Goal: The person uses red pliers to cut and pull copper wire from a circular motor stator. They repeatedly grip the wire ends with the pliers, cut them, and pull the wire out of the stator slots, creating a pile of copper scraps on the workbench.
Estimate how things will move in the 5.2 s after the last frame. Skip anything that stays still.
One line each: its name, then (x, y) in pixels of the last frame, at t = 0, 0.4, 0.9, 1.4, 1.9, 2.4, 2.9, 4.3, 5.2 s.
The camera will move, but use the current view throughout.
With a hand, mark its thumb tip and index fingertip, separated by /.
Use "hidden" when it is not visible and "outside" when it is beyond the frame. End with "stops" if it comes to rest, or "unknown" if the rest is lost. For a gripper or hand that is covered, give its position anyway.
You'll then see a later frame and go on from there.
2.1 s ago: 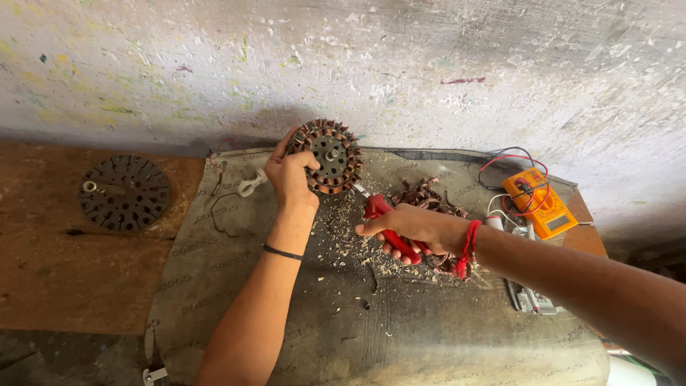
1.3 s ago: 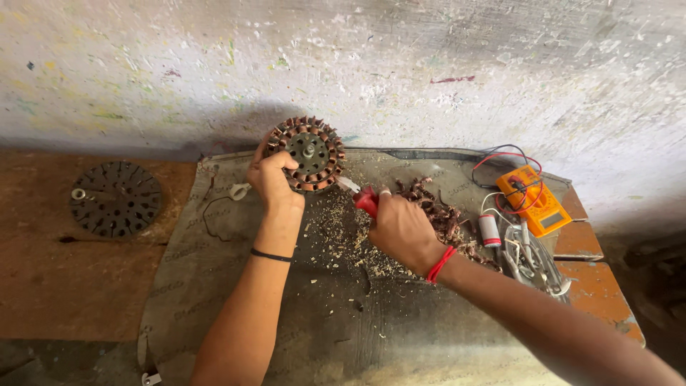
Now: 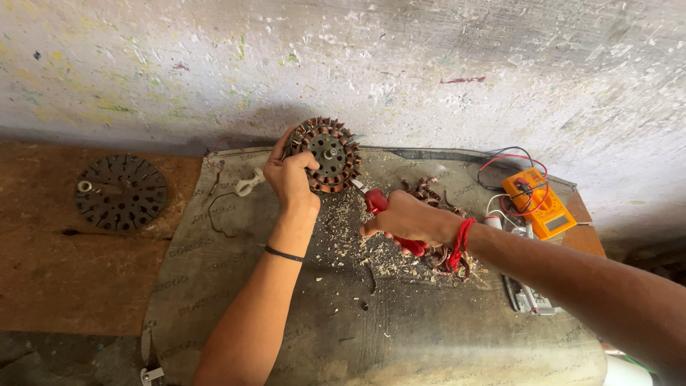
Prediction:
right hand: (370, 232)/(386, 235) (362, 239)/(383, 235) (384, 243)/(377, 235) (367, 241)/(379, 240) (393, 225)/(403, 230) (395, 234)/(389, 243) (385, 238)/(384, 246) (393, 229)/(396, 233) (389, 231)/(372, 233)

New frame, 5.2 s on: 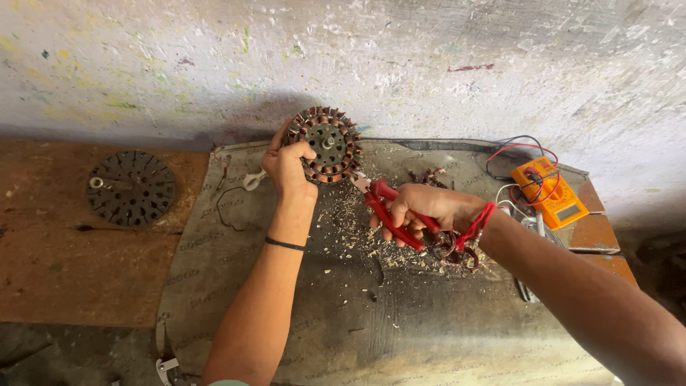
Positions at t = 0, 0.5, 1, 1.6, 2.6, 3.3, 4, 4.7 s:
right hand: (395, 224)/(378, 226) (389, 226)/(387, 235) (389, 219)/(396, 231) (363, 231)/(373, 237) (393, 224)/(376, 230) (391, 219)/(394, 227) (396, 208)/(402, 207) (393, 219)/(384, 220)

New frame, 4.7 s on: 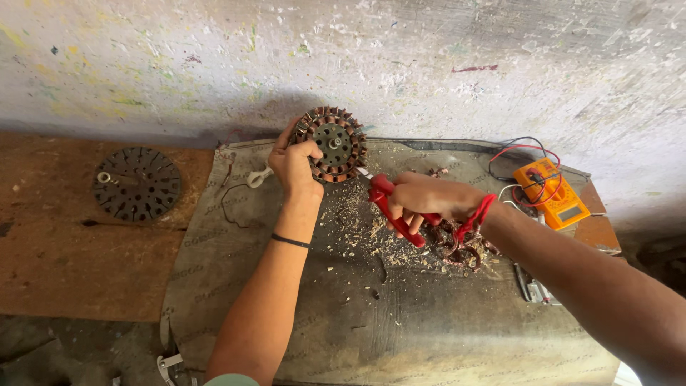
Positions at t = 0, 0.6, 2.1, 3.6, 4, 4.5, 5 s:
round motor stator with copper windings: (329, 144) (328, 147) (330, 146) (332, 146) (308, 137) stops
red-handled cutting pliers: (392, 202) (385, 210) (392, 205) (415, 173) (373, 209) (351, 217) (352, 204)
left hand: (315, 150)/(304, 116) (316, 152)/(304, 119) (317, 151)/(308, 117) (315, 144)/(305, 111) (285, 136)/(282, 112) stops
right hand: (397, 217)/(389, 218) (364, 225)/(383, 231) (396, 217)/(391, 216) (412, 185)/(398, 165) (384, 234)/(346, 206) (366, 229)/(319, 217) (366, 213)/(322, 204)

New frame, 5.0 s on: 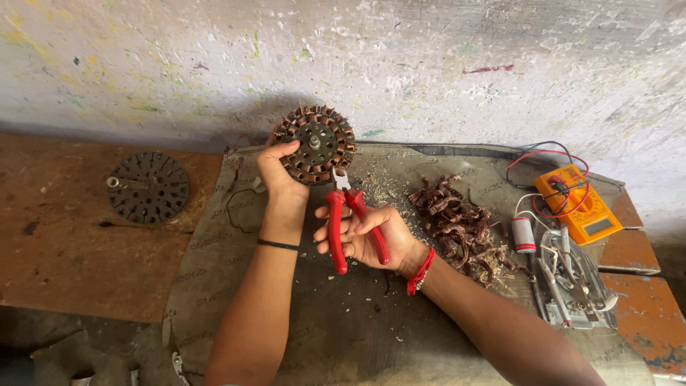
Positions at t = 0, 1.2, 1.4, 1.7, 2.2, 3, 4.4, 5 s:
round motor stator with copper windings: (315, 145) (344, 156) (336, 153) (323, 148) (329, 153) (331, 158) (330, 154) (321, 150)
red-handled cutting pliers: (349, 217) (357, 232) (364, 236) (363, 235) (374, 228) (373, 227) (371, 232) (364, 232)
left hand: (293, 145)/(286, 120) (338, 155)/(330, 119) (327, 154)/(316, 119) (308, 149)/(299, 115) (317, 152)/(308, 117) (321, 158)/(319, 124) (312, 154)/(315, 126) (303, 150)/(306, 122)
right hand: (362, 226)/(319, 215) (358, 247)/(338, 234) (371, 252)/(345, 237) (371, 252)/(343, 230) (377, 242)/(366, 241) (379, 238)/(361, 228) (376, 241)/(354, 228) (379, 238)/(337, 230)

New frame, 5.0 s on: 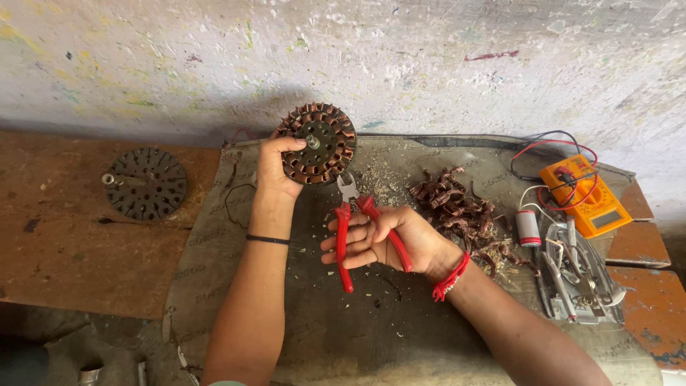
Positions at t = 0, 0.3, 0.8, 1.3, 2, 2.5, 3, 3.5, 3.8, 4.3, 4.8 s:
right hand: (376, 234)/(333, 225) (377, 231)/(328, 225) (377, 235)/(325, 225) (355, 240)/(321, 226) (368, 247)/(316, 221) (366, 250)/(323, 210) (367, 248)/(335, 216) (375, 247)/(326, 213) (374, 243)/(335, 215) (379, 233)/(336, 213) (368, 238)/(323, 206)

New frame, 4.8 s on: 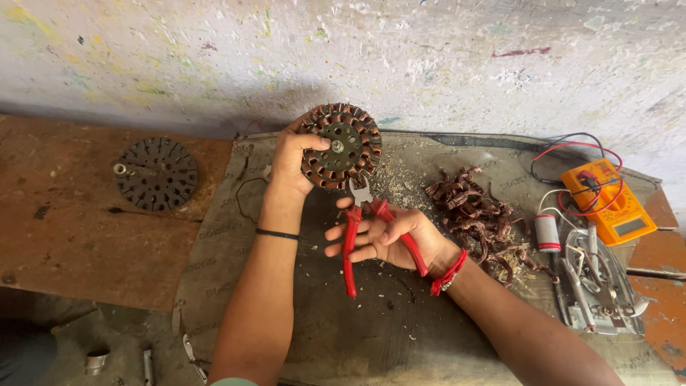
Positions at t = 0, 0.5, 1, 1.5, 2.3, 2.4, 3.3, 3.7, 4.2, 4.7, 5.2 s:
round motor stator with copper windings: (340, 146) (338, 144) (336, 138) (337, 136) (344, 138) (346, 139) (321, 127) (335, 133) (355, 147) (391, 161) (394, 170)
red-handled cutting pliers: (372, 229) (374, 227) (367, 239) (371, 231) (381, 216) (385, 217) (377, 222) (383, 217) (410, 210) (460, 180) (461, 181)
left hand: (323, 143)/(329, 112) (322, 141)/(326, 110) (318, 137)/(323, 107) (318, 137)/(315, 111) (329, 138)/(319, 106) (331, 138)/(320, 106) (301, 126)/(299, 117) (314, 136)/(304, 114) (337, 146)/(322, 121) (385, 155)/(378, 124) (325, 125)/(340, 129)
right hand: (387, 239)/(340, 204) (382, 235)/(349, 210) (380, 252)/(332, 216) (385, 239)/(336, 207) (384, 226)/(352, 205) (392, 231)/(356, 209) (376, 236)/(358, 203) (380, 227)/(365, 193) (401, 213)/(395, 180) (449, 178)/(458, 151) (451, 180)/(462, 153)

